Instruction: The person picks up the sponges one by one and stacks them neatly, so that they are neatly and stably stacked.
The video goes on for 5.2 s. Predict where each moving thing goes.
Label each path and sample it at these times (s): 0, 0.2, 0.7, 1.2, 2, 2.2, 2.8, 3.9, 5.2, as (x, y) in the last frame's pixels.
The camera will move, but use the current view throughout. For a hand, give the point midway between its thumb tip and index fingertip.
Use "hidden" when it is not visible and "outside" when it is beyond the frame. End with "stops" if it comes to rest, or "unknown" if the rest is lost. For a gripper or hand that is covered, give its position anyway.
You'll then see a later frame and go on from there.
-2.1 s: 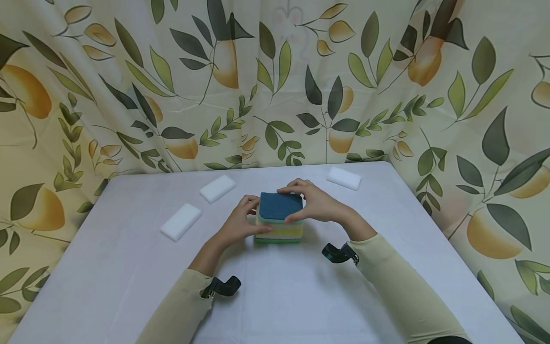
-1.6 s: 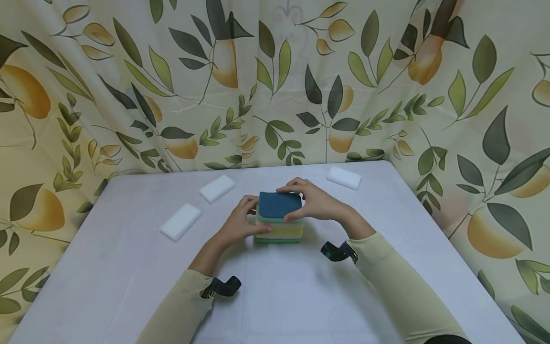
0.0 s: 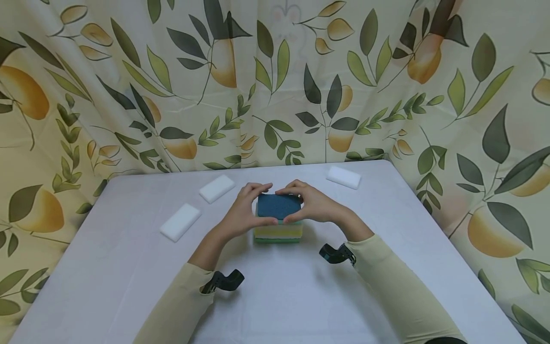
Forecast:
right hand: (289, 207) (290, 207) (291, 208) (294, 207) (338, 173) (346, 172) (358, 174) (359, 178) (355, 184)

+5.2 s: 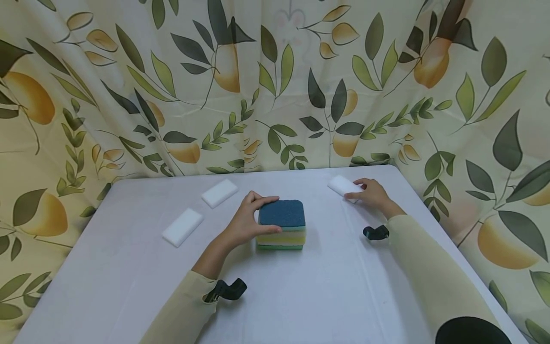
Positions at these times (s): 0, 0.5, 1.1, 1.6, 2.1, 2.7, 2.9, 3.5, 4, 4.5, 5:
white sponge: (345, 188) (340, 192) (336, 194) (332, 192) (326, 191) (321, 195) (319, 195) (311, 197) (301, 201) (292, 205) (284, 209)
right hand: (360, 189) (355, 192) (350, 194) (345, 193) (339, 192) (334, 195) (333, 195) (325, 198) (315, 201) (307, 205) (298, 208)

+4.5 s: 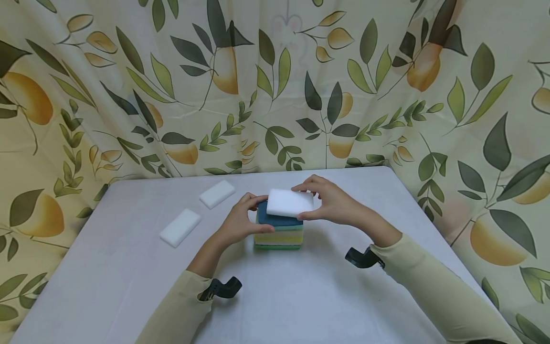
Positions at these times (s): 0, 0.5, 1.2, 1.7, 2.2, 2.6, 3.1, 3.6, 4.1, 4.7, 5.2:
white sponge: (290, 203) (282, 207) stops
left hand: (282, 212) (282, 214) (283, 212) (283, 212) (282, 209) (283, 208) (285, 209) (285, 209) (284, 209) (278, 207) (262, 206)
right hand: (304, 204) (296, 207) stops

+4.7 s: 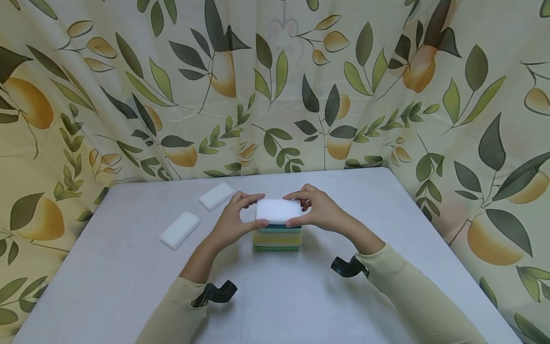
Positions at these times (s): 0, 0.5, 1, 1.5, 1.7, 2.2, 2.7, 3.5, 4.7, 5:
left hand: (276, 208) (261, 208) (227, 205) (190, 211) (183, 217) (183, 227) (187, 231) (188, 232) (193, 227) (195, 226)

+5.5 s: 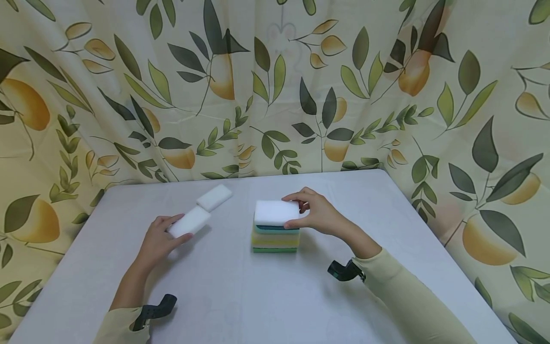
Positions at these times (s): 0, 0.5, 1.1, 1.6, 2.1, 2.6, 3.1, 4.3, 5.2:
white sponge: (189, 223) (195, 220) (199, 217) (203, 215) (208, 211) (215, 206) (221, 203) (242, 203) (261, 203)
left hand: (197, 225) (204, 221) (207, 219) (211, 216) (216, 214) (223, 209) (229, 206) (247, 206) (266, 204)

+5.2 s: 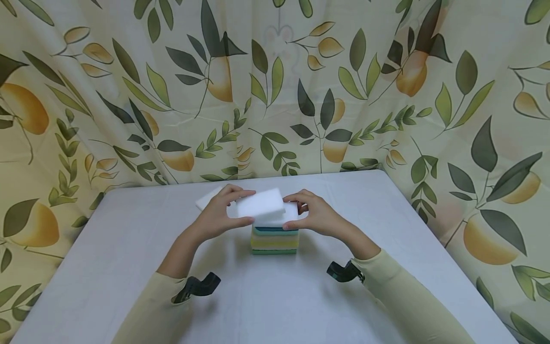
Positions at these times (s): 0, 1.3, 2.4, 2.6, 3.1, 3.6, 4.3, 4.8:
white sponge: (260, 204) (276, 206) stops
left hand: (265, 206) (281, 207) stops

